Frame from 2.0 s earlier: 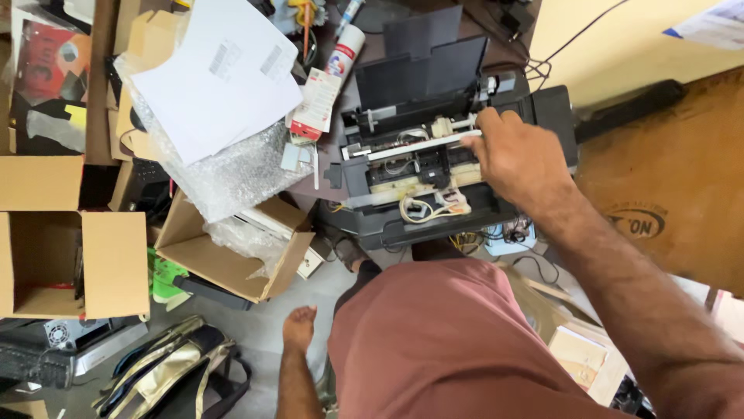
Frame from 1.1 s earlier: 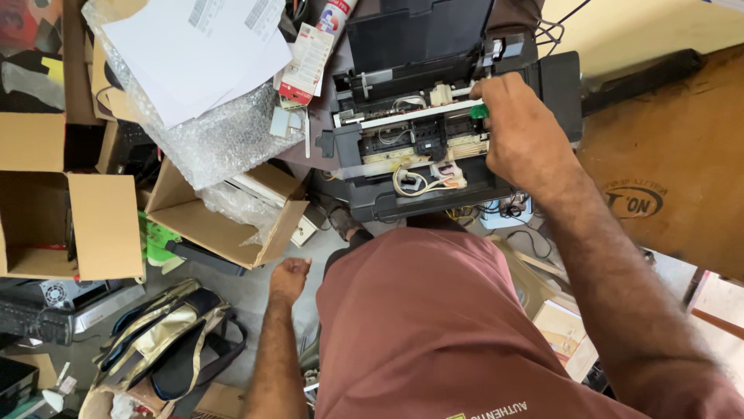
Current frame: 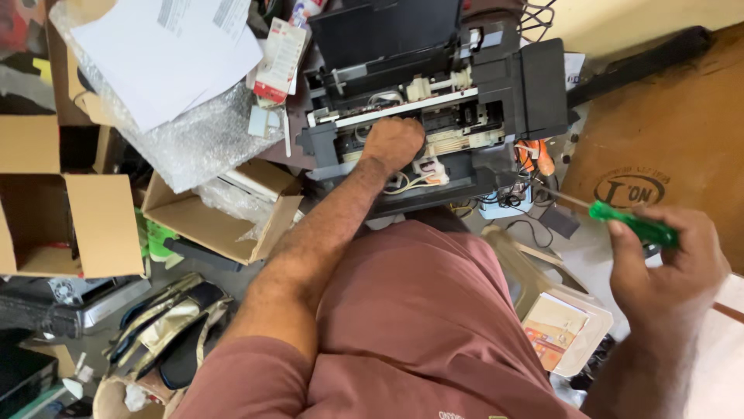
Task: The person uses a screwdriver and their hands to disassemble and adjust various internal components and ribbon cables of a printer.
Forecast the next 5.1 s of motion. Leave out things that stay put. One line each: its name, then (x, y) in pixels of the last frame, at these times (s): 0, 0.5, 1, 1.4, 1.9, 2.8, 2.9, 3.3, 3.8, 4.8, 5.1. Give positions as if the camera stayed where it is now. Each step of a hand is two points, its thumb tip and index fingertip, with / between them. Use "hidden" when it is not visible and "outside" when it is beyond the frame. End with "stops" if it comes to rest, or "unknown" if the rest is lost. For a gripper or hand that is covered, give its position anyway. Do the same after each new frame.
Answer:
green-handled screwdriver: (604, 213) (622, 244) (601, 232) (590, 231) (590, 229) (422, 131) (420, 127) (416, 128) (415, 129) (387, 121) (378, 118)
left hand: (408, 137)/(408, 137) (409, 138)/(409, 134) (406, 135)/(405, 135) (406, 132)/(405, 132) (294, 153)/(291, 155) (260, 257)/(256, 257) (264, 276)/(260, 275) (260, 280)/(257, 283) (260, 262)/(256, 263) (374, 150)/(365, 117) (395, 117)/(392, 111)
right hand: (616, 222)/(645, 218) (635, 261)/(656, 262) (613, 246)/(634, 246) (599, 242)/(620, 242) (606, 250)/(627, 253) (434, 137)/(441, 127) (430, 131)/(436, 119) (422, 133)/(427, 119) (419, 141)/(426, 126) (384, 138)/(381, 117) (381, 126)/(377, 114)

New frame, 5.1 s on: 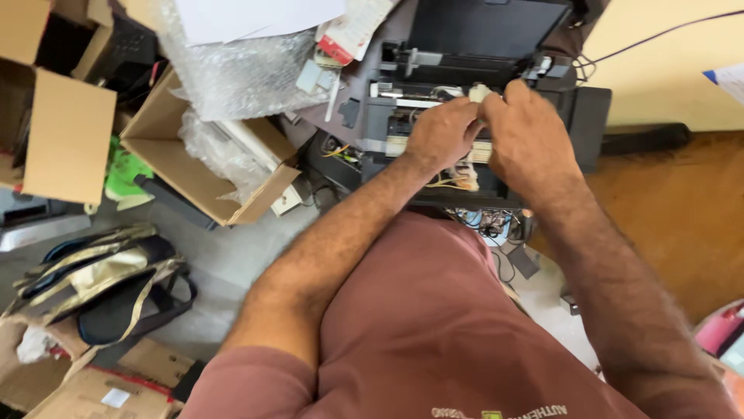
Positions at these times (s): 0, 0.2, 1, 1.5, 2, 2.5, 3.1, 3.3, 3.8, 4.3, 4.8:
green-handled screwdriver: (489, 118) (486, 114) (501, 114) (508, 120) (514, 123) (559, 143) (263, 216) (249, 248) (285, 172) (334, 92) (352, 79)
left hand: (482, 123)/(481, 117) (479, 123)/(480, 114) (362, 161)/(360, 158) (396, 171)/(393, 166) (430, 164)/(429, 157) (502, 150)/(505, 133) (258, 249)/(254, 253) (249, 280)/(245, 282) (278, 203)/(277, 199) (319, 126)/(322, 120) (326, 109)/(320, 101)
right hand: (489, 126)/(491, 113) (488, 125)/(494, 102) (508, 122)/(513, 99) (521, 125)/(524, 101) (523, 132)/(527, 112) (610, 142)/(632, 119) (452, 126)/(452, 125) (453, 123)/(455, 121) (426, 199)/(431, 191) (494, 280)/(502, 278) (484, 308)/(489, 305)

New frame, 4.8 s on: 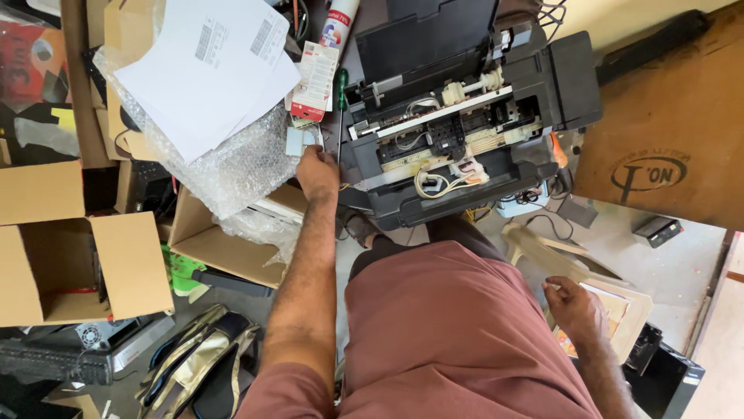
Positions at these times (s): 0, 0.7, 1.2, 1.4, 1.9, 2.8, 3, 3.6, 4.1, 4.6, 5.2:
metal tweezers: (320, 137) (308, 162) (366, 156) (394, 164) (460, 125) (444, 126) (442, 130) (432, 146) (481, 150) (485, 147) hidden
left hand: (328, 152)/(321, 147) (319, 167)/(310, 168) (387, 176)/(387, 176) (410, 177)/(411, 173) (339, 285)/(330, 284) (338, 300)/(330, 301) (341, 314)/(333, 316) (332, 215)/(345, 204) (301, 164)/(318, 160) (304, 155)/(316, 154) (289, 265)/(299, 265)
right hand: (546, 288)/(551, 281) (548, 237)/(550, 229) (418, 178)/(408, 164) (425, 176)/(414, 165) (474, 121)/(471, 114) (456, 122)/(455, 117) (457, 121)/(457, 118) (438, 149)/(437, 143) (487, 159)/(488, 147) (489, 151)/(491, 143) (463, 121)/(457, 116)

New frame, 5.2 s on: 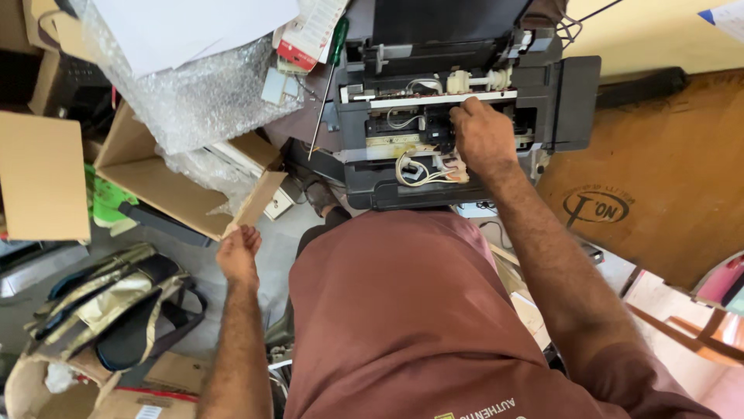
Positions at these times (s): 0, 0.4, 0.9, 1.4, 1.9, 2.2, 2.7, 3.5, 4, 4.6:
left hand: (235, 227)/(246, 228) (242, 248)/(254, 250) (253, 255)/(264, 257) (265, 262)/(272, 265) (271, 275)/(277, 279) (266, 278)/(274, 281) (270, 273)/(275, 277) (283, 274)/(284, 278) (292, 274)/(293, 279) (288, 276)/(291, 279)
right hand: (461, 123)/(456, 117) (459, 125)/(454, 118) (460, 120)/(459, 115) (457, 125)/(452, 118) (451, 118)/(448, 116) (451, 118)/(447, 113) (472, 112)/(470, 112) (470, 125)/(466, 122) stops

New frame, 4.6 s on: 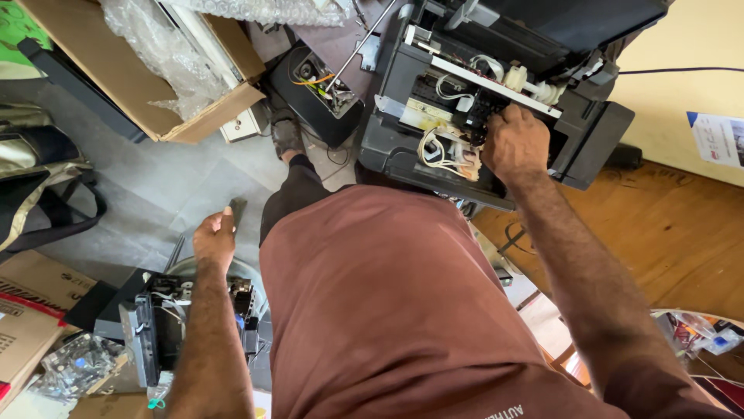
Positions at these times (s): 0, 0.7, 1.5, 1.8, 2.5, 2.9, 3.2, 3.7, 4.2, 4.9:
metal tweezers: hidden hidden hidden (513, 103) (497, 137) (486, 132) hidden hidden hidden hidden
left hand: (229, 210)/(228, 214) (228, 206)/(224, 210) (228, 213)/(226, 218) (221, 219)/(220, 225) (229, 195)/(218, 192) (318, 172)/(304, 159) (271, 195)/(254, 188) (240, 233)/(228, 233) (234, 215)/(221, 214) (238, 214)/(226, 214)
right hand: (495, 131)/(495, 130) (488, 120)/(491, 123) (488, 121)/(489, 124) (524, 105)/(526, 104) (501, 145)/(505, 136) (493, 142)/(493, 135) (477, 140)/(475, 125) (467, 133)/(465, 126) (481, 122)/(478, 115) (462, 121)/(461, 121)

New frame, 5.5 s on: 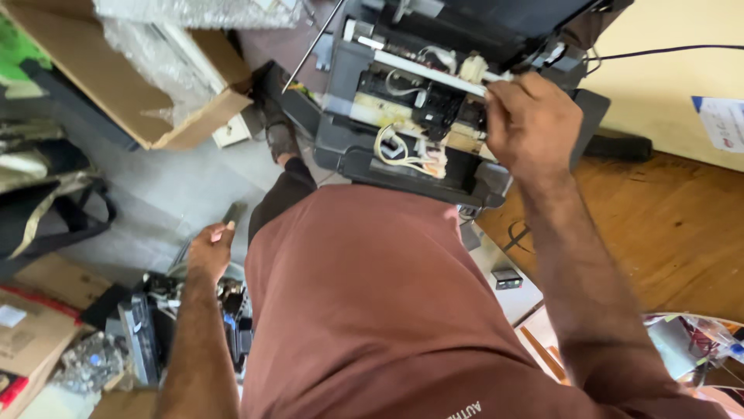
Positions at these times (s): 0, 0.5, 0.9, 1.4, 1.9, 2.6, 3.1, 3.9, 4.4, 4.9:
metal tweezers: (480, 102) (501, 186) (504, 247) (508, 268) (516, 263) (507, 264) (511, 262) (520, 242) (529, 229) (480, 149)
left hand: (232, 224)/(223, 224) (387, 160)/(388, 160) (442, 134)/(438, 135) (446, 123)/(439, 122) (441, 124)/(435, 121) (417, 113)/(408, 118) (437, 122)/(416, 115) (443, 120)/(425, 112) (442, 157)/(432, 123) (441, 167)/(432, 122)
right hand: (493, 96)/(493, 94) (496, 180)/(502, 173) (498, 241)/(504, 236) (507, 264)/(511, 261) (513, 257)/(518, 254) (504, 257)/(509, 255) (507, 256)/(512, 253) (515, 238)/(521, 235) (523, 232)/(530, 218) (480, 152)/(482, 146)

